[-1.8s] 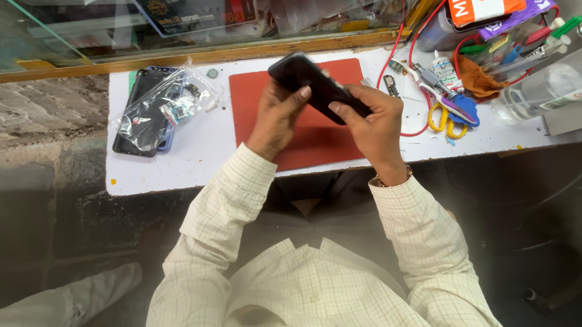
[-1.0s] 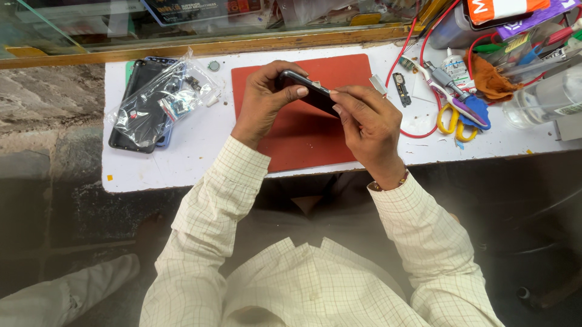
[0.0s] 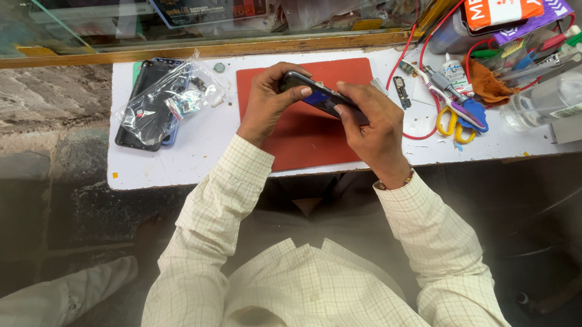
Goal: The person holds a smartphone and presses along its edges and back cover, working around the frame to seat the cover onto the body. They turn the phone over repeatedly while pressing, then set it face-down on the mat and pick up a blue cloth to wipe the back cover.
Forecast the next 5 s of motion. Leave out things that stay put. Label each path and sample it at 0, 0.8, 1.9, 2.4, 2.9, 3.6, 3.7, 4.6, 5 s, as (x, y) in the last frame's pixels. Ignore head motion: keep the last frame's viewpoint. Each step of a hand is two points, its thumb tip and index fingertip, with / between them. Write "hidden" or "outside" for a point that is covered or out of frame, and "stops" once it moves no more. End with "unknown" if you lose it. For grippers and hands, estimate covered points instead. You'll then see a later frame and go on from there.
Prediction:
left hand: (310, 91)/(306, 77) (303, 84)/(304, 71) (300, 78)/(304, 66) (301, 80)/(302, 71) (301, 78)/(301, 70) (299, 79)/(303, 70) (299, 79)/(303, 70) (304, 80)/(307, 72) (301, 76)/(303, 69)
right hand: (340, 104)/(340, 85) (327, 96)/(329, 84) (329, 94)/(329, 71) (339, 97)/(341, 88) (341, 94)/(340, 77) (338, 90)/(321, 78) (339, 90)/(321, 78) (346, 96)/(323, 80) (350, 89)/(330, 76)

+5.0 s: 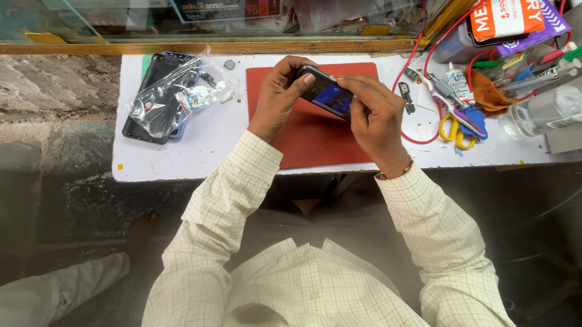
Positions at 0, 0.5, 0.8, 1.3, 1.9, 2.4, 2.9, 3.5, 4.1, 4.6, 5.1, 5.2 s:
dark grey smartphone: (331, 94) (329, 94) (329, 94) (331, 92) (329, 94) (329, 94) (328, 93) (327, 94) (327, 94) (327, 94) (345, 96) (353, 97)
left hand: (311, 76)/(313, 70) (311, 76)/(312, 69) (312, 76)/(313, 69) (312, 76)/(313, 69) (311, 77)/(312, 70) (311, 77)/(313, 70) (312, 75)/(313, 70) (311, 78)/(312, 70) (311, 78)/(313, 70) (316, 77)/(315, 67) (334, 89)/(335, 74) (341, 96)/(345, 81)
right hand: (359, 92)/(342, 77) (357, 96)/(339, 79) (359, 96)/(341, 79) (359, 92)/(342, 77) (356, 98)/(338, 80) (357, 98)/(338, 80) (356, 97)/(335, 76) (352, 102)/(330, 78) (352, 104)/(330, 78) (348, 103)/(338, 77) (360, 103)/(380, 78) (369, 104)/(385, 80)

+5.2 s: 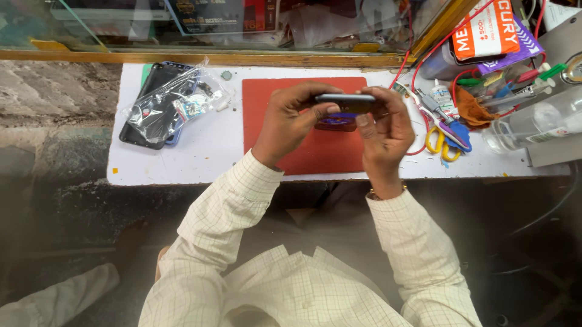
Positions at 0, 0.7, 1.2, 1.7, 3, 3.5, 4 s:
dark grey smartphone: (344, 108) (351, 116) (316, 107) (301, 123) (303, 132) (304, 133) (314, 133)
left hand: (333, 107)/(336, 92) (349, 110)/(353, 101) (285, 98)/(286, 83) (280, 120)/(282, 110) (268, 133)/(274, 117) (270, 135)/(275, 119) (282, 134)/(283, 120)
right hand: (359, 116)/(374, 93) (365, 110)/(371, 101) (332, 123)/(334, 112) (319, 134)/(325, 120) unknown

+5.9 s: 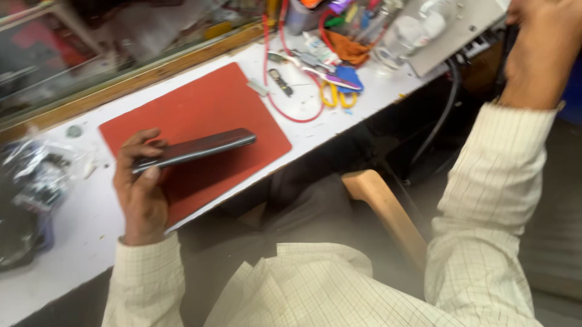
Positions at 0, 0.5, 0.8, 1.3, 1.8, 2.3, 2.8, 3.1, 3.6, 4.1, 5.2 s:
dark grey smartphone: (195, 150) (195, 151) (202, 147) (203, 143) (199, 142) (195, 139) (227, 133) (221, 136) (200, 142) (203, 136) (217, 132)
left hand: (156, 169)/(154, 150) (154, 172)/(152, 152) (162, 172)/(161, 153) (165, 160)/(163, 146) (163, 156)/(162, 146) (176, 148)/(155, 131) (214, 142)/(205, 130) (218, 149)/(210, 126) (201, 145)/(195, 132) (202, 139)/(199, 125) (202, 138)/(198, 128)

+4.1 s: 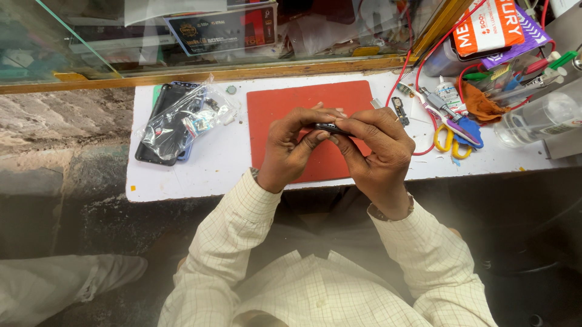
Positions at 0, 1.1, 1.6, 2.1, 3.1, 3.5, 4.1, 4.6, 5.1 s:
dark grey smartphone: (331, 128) (341, 130) (349, 129) (301, 121) (320, 117) (315, 118) (316, 119) (313, 122) (311, 123)
left hand: (327, 131)/(332, 119) (324, 131)/(326, 122) (323, 137)/(327, 116) (293, 128)/(301, 118) (297, 125)/(285, 110) (285, 127)/(278, 115) (274, 136)/(277, 128) (278, 131)/(271, 122) (280, 130)/(272, 116)
right hand: (332, 134)/(340, 120) (329, 135)/(339, 121) (347, 135)/(361, 118) (335, 160)/(372, 134) (350, 118)/(356, 104) (351, 118)/(355, 104) (349, 126)/(361, 115) (343, 132)/(355, 114) (344, 128)/(348, 114)

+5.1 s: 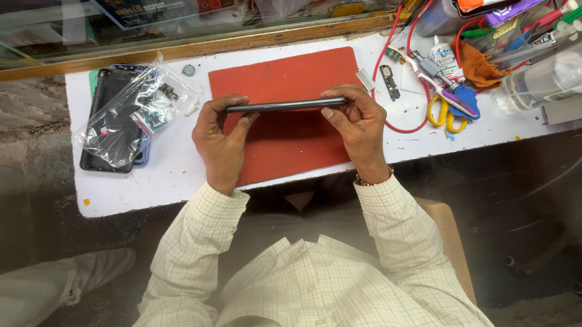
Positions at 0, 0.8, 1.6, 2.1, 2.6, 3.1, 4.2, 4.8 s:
dark grey smartphone: (286, 106) (283, 115) (286, 116) (288, 120) (289, 124) (254, 123) (318, 82) (317, 76)
small flat metal pry blade: (365, 80) (365, 80) (365, 80) (365, 80) (365, 80) (365, 80) (386, 48) (328, 55)
left hand: (252, 117)/(240, 102) (260, 118)/(242, 104) (264, 121)/(251, 111) (276, 129)/(267, 98) (278, 137)/(275, 114) (245, 133)/(237, 115) (325, 70)/(324, 55) (325, 72)/(327, 50)
right hand: (325, 110)/(329, 93) (323, 113)/(325, 100) (318, 117)/(324, 99) (311, 124)/(314, 105) (296, 129)/(296, 107) (317, 168)/(327, 144) (388, 58)/(394, 45) (341, 55)/(340, 41)

